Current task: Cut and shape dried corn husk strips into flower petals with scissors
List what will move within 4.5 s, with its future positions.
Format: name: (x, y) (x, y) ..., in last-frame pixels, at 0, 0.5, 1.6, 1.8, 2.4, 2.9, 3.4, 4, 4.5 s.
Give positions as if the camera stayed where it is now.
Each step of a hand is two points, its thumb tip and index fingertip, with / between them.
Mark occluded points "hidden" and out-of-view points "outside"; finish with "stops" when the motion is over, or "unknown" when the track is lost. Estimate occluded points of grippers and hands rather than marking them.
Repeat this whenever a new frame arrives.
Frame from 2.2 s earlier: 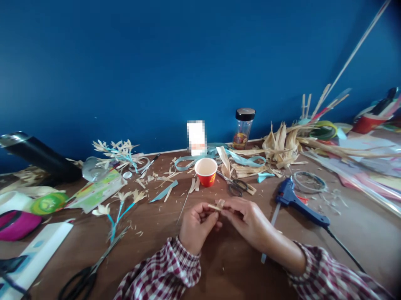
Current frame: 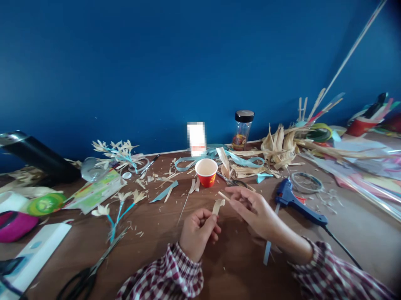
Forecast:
thin wooden stick: (225, 197) (220, 212) (227, 213) (231, 212) (218, 215) (219, 215) (230, 186) (217, 217) (229, 194)
corn husk petal strip: (217, 208) (225, 220) (221, 219) (217, 213) (222, 213) (222, 217) (213, 204) (220, 218) (230, 225)
left hand: (219, 213)/(216, 221) (228, 226)/(224, 234) (221, 214)/(218, 221) (223, 216)/(220, 221) (225, 221)/(220, 222) (224, 219)/(224, 231) (216, 210)/(217, 220) (224, 221)/(223, 229) (230, 228)/(229, 238)
right hand: (232, 200)/(225, 190) (225, 214)/(220, 223) (228, 221)/(220, 215) (227, 217)/(226, 213) (223, 218)/(218, 224) (225, 217)/(217, 222) (239, 194)/(231, 185) (224, 218)/(218, 225) (238, 198)/(230, 195)

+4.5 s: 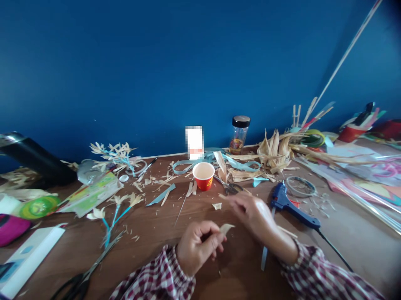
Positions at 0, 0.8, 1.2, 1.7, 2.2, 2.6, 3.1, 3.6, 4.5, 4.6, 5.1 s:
thin wooden stick: (225, 197) (214, 218) (233, 188) (228, 206) (221, 221) (221, 223) (214, 222) (214, 218) (230, 188) (232, 186) (215, 221)
corn husk petal strip: (226, 229) (217, 222) (229, 235) (219, 225) (215, 225) (215, 219) (217, 219) (217, 220) (223, 229) (216, 219) (219, 221)
left hand: (226, 231)/(224, 242) (219, 224)/(217, 235) (226, 237)/(226, 248) (217, 232)/(216, 241) (212, 223)/(213, 231) (220, 225)/(215, 230) (221, 225)/(213, 224) (221, 223)/(218, 229) (224, 233)/(215, 244) (219, 225)/(213, 237) (221, 227)/(218, 235)
right hand: (234, 201)/(225, 199) (219, 219)/(212, 223) (239, 194)/(234, 193) (229, 223)/(222, 212) (226, 233)/(217, 223) (226, 230)/(229, 225) (220, 225)/(217, 223) (221, 221)/(219, 231) (238, 196)/(231, 193) (240, 191)/(234, 187) (220, 225)/(217, 229)

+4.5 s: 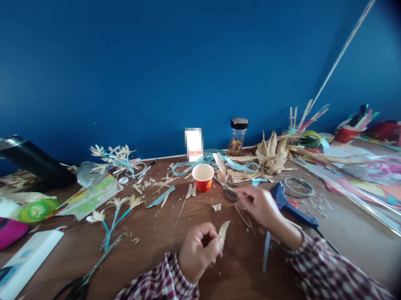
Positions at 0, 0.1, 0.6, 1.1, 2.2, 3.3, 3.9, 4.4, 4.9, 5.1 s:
thin wooden stick: (231, 189) (233, 187) (216, 222) (231, 191) (228, 197) stops
corn husk petal strip: (223, 230) (217, 220) (220, 222) (225, 226) (190, 191) stops
small corn husk scrap: hidden hidden hidden hidden (168, 180) (169, 182) (183, 193) (184, 213) (188, 213) (209, 228)
left hand: (225, 234)/(216, 245) (220, 225)/(214, 238) (222, 228)/(219, 236) (222, 231)/(221, 238) (165, 180)/(168, 181) (174, 187)/(173, 184) (186, 192)/(188, 199) (187, 214)/(185, 220) (189, 216)/(191, 218) (208, 230)/(209, 230)
right hand: (238, 197)/(231, 194) (240, 193)/(234, 188) (221, 226)/(217, 230) (239, 195)/(234, 195) (234, 201)/(229, 199) stops

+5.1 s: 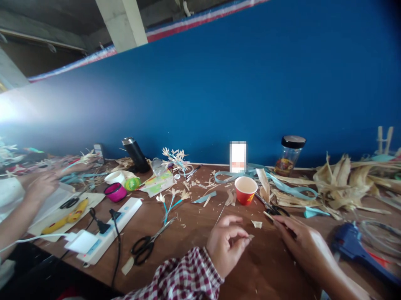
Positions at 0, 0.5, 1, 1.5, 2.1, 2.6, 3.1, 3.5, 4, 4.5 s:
thin wooden stick: (269, 217) (270, 216) (270, 216) (277, 219) (276, 219) (273, 221) (272, 216) (255, 232) (257, 235) (257, 235)
narrow corn husk strip: (207, 201) (208, 200) (208, 199) (248, 224) (216, 193) (234, 207) (259, 225) (260, 228) (262, 234) (261, 237)
left hand: (248, 239)/(249, 239) (226, 208)/(223, 206) (208, 200)/(208, 206) (249, 232)/(243, 231) (220, 199)/(219, 196) (233, 202)/(234, 205) (261, 233)/(254, 233) (263, 238)/(256, 237) (268, 242)/(264, 248) (266, 242)/(263, 251)
right hand: (277, 222)/(271, 219) (277, 223)/(272, 218) (278, 223)/(271, 217) (275, 226)/(270, 220) (280, 225)/(282, 236) (277, 226)/(277, 235) (280, 224)/(269, 220) (267, 238)/(260, 234) (264, 240)/(257, 239) (264, 240)/(253, 237)

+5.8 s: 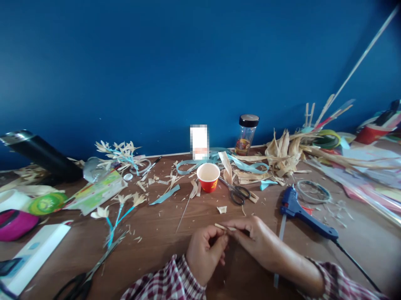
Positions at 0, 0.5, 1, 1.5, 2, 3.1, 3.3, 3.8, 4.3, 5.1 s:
thin wooden stick: (221, 227) (238, 196) (223, 225) (226, 219) (239, 217) (226, 223) (225, 224) (223, 229) (225, 222) (224, 226)
narrow corn husk strip: (224, 231) (223, 221) (225, 227) (228, 228) (232, 242) (216, 220) (219, 224) (225, 230) stops
left hand: (230, 235)/(229, 244) (227, 231)/(229, 239) (227, 230)/(228, 237) (229, 234)/(230, 245) (233, 247)/(230, 257) (225, 226)/(221, 231) (227, 228)/(220, 229) (233, 234)/(226, 237) (231, 236)/(231, 253) (230, 234)/(231, 254)
right hand: (227, 230)/(222, 245) (245, 198)/(238, 197) (229, 228)/(220, 225) (231, 221)/(229, 234) (234, 234)/(233, 226) (234, 224)/(234, 229) (232, 226)/(235, 233) (229, 231)/(225, 239) (232, 222)/(226, 231) (229, 228)/(225, 243)

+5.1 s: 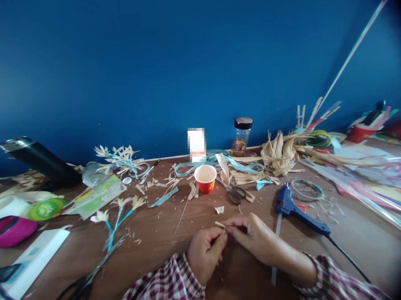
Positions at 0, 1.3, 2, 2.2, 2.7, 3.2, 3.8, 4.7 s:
thin wooden stick: (221, 225) (223, 220) (240, 191) (237, 202) (241, 218) (228, 222) (222, 227) (221, 226)
narrow corn husk strip: (224, 230) (226, 228) (238, 244) (225, 223) (231, 238) (220, 216) (230, 223) (228, 221)
left hand: (227, 233)/(228, 252) (227, 232)/(228, 240) (231, 244)/(235, 263) (225, 230)/(228, 243) (226, 229)/(236, 248) (223, 225)/(220, 227) (231, 235)/(225, 241) (231, 232)/(227, 237)
right hand: (226, 227)/(222, 242) (227, 223)/(223, 230) (241, 197)/(237, 201) (236, 206)/(230, 209) (236, 228)/(233, 233) (231, 229)/(227, 224) (225, 230)/(230, 245) (224, 230)/(228, 241)

